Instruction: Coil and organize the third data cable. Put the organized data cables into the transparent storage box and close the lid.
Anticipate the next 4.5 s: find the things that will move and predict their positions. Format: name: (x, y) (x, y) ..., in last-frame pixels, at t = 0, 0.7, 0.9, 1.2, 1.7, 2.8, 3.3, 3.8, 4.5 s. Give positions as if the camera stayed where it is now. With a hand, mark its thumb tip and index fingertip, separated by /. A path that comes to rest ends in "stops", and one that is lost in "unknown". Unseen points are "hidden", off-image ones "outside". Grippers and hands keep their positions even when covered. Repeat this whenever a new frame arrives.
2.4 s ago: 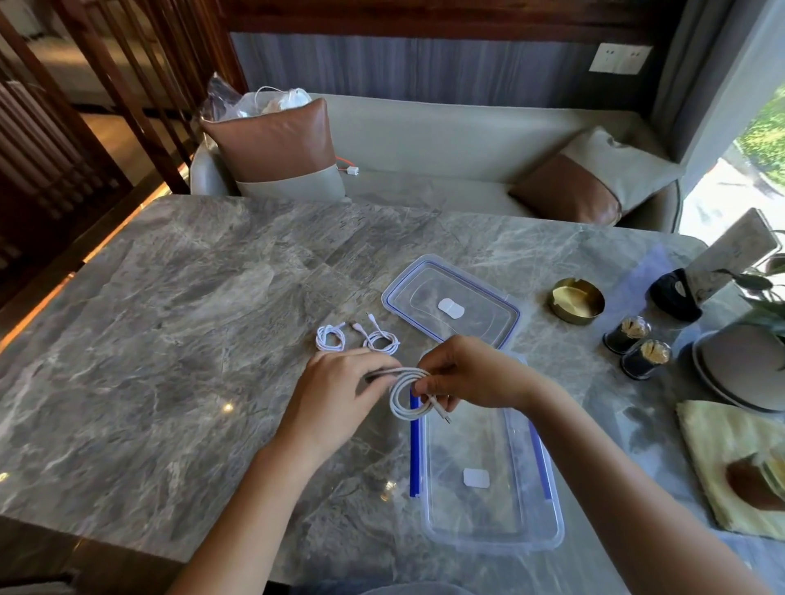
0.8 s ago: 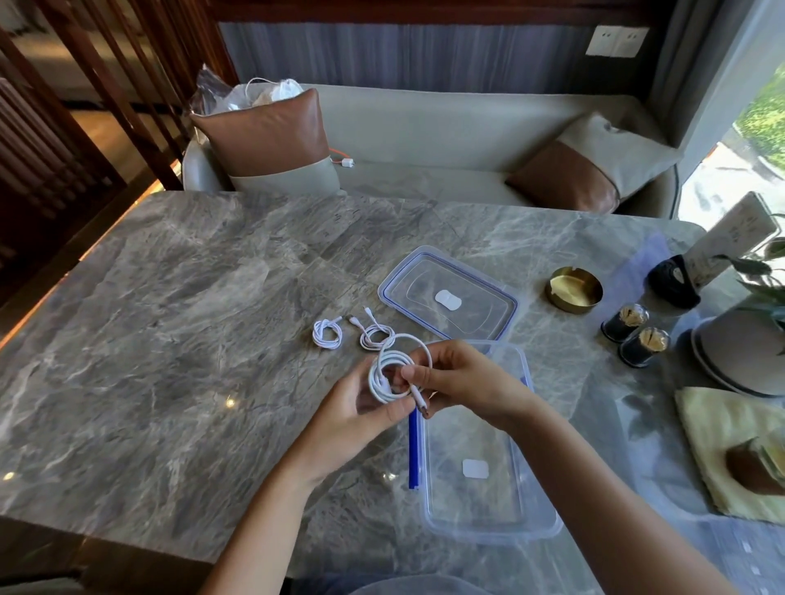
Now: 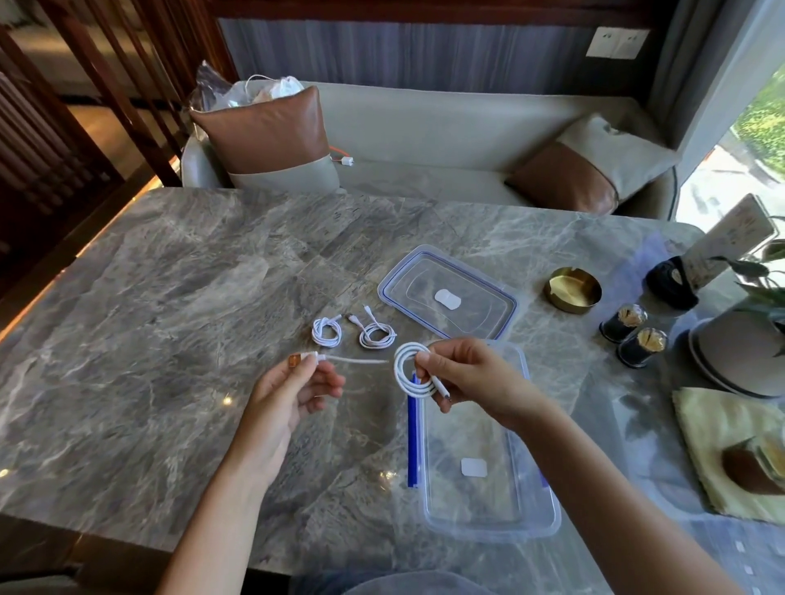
white USB cable: (413, 369) (398, 356) (398, 362) (409, 354) (387, 373) (404, 370) (397, 372) (344, 379) (345, 384)
left hand: (319, 358)/(332, 368) (394, 371)/(407, 378) (359, 358)/(371, 365) (381, 406)/(410, 417) (375, 361)/(373, 358) (376, 374)/(397, 350) (377, 404)/(381, 396) (339, 380)/(341, 397) (312, 332)/(301, 341)
right hand: (412, 354)/(418, 381) (404, 341)/(411, 372) (403, 344)/(404, 374) (414, 334)/(417, 363) (396, 358)/(400, 392) (400, 356)/(392, 365) (397, 351)/(391, 368) (352, 373)/(350, 375) (373, 325)/(386, 325)

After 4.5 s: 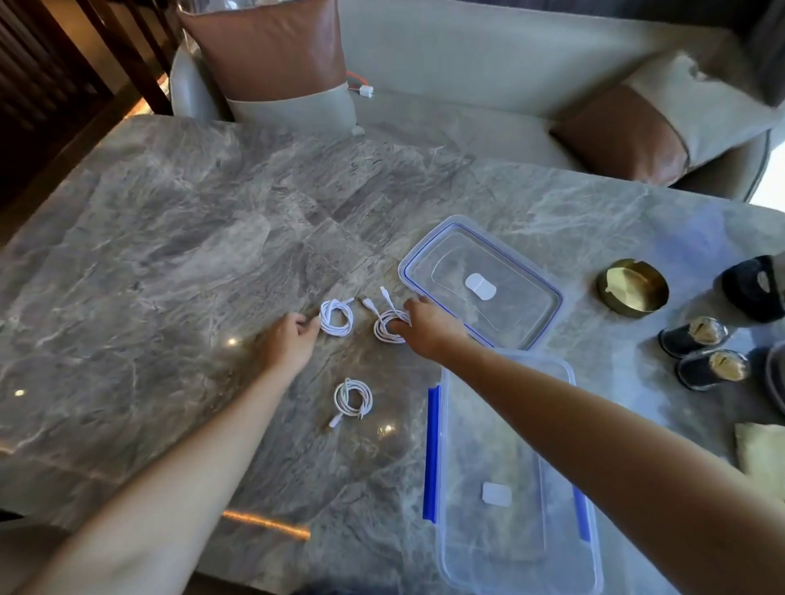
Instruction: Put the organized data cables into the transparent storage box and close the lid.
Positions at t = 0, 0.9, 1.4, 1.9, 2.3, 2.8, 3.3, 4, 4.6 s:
white USB cable: (352, 399) (352, 399) (352, 399) (352, 399) (352, 399) (352, 399) (354, 405) (512, 426) (503, 462)
small coiled white cable: (336, 318) (376, 312) (493, 404) (478, 412) (475, 410) (469, 396) stops
coiled white cable with protruding plugs: (390, 324) (458, 277) (541, 398) (519, 402) stops
left hand: (318, 318)/(306, 325) (373, 316)/(367, 303) (499, 383)/(505, 371) (477, 390)/(476, 383) (465, 388)/(482, 374) (346, 367)/(347, 360) (346, 416)/(349, 418) (510, 431)/(494, 411) (475, 445)/(472, 397)
right hand: (392, 319)/(407, 316) (472, 278)/(469, 272) (549, 375)/(539, 366) (545, 378)/(528, 371) (536, 403)/(531, 397) (421, 335)/(410, 338) (355, 392)/(361, 376) (533, 417)/(529, 417) (516, 433)/(510, 428)

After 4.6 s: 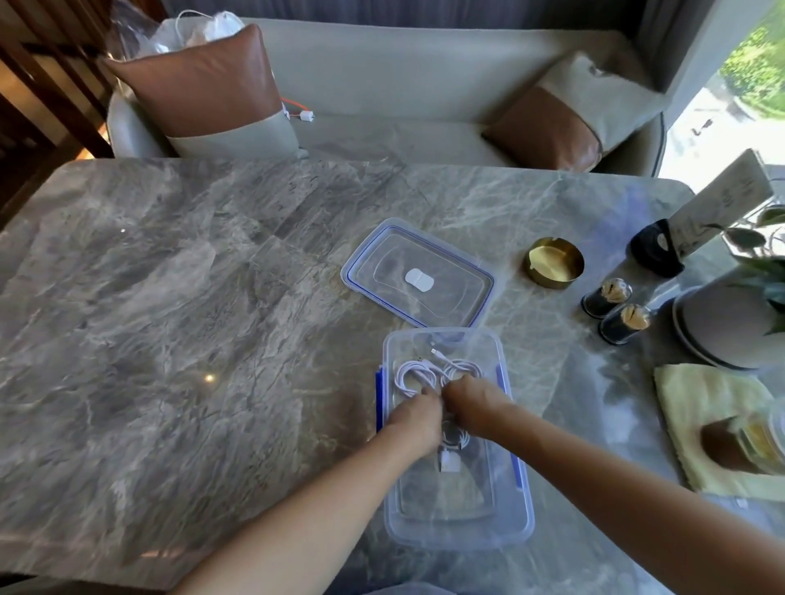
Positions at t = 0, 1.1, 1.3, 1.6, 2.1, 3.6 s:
clear lid with blue trim: (420, 280) (407, 267) (411, 246) (428, 233) (455, 397) (454, 433)
left hand: (424, 422)/(419, 380) (390, 307)/(393, 320) (392, 291)/(396, 307) (361, 201)/(403, 232) (402, 379)/(407, 359) (401, 423)/(372, 387)
right hand: (461, 406)/(457, 403) (474, 284)/(477, 278) (470, 238)/(482, 230) (455, 242)/(452, 216) (508, 377)/(507, 349) (497, 427)/(518, 393)

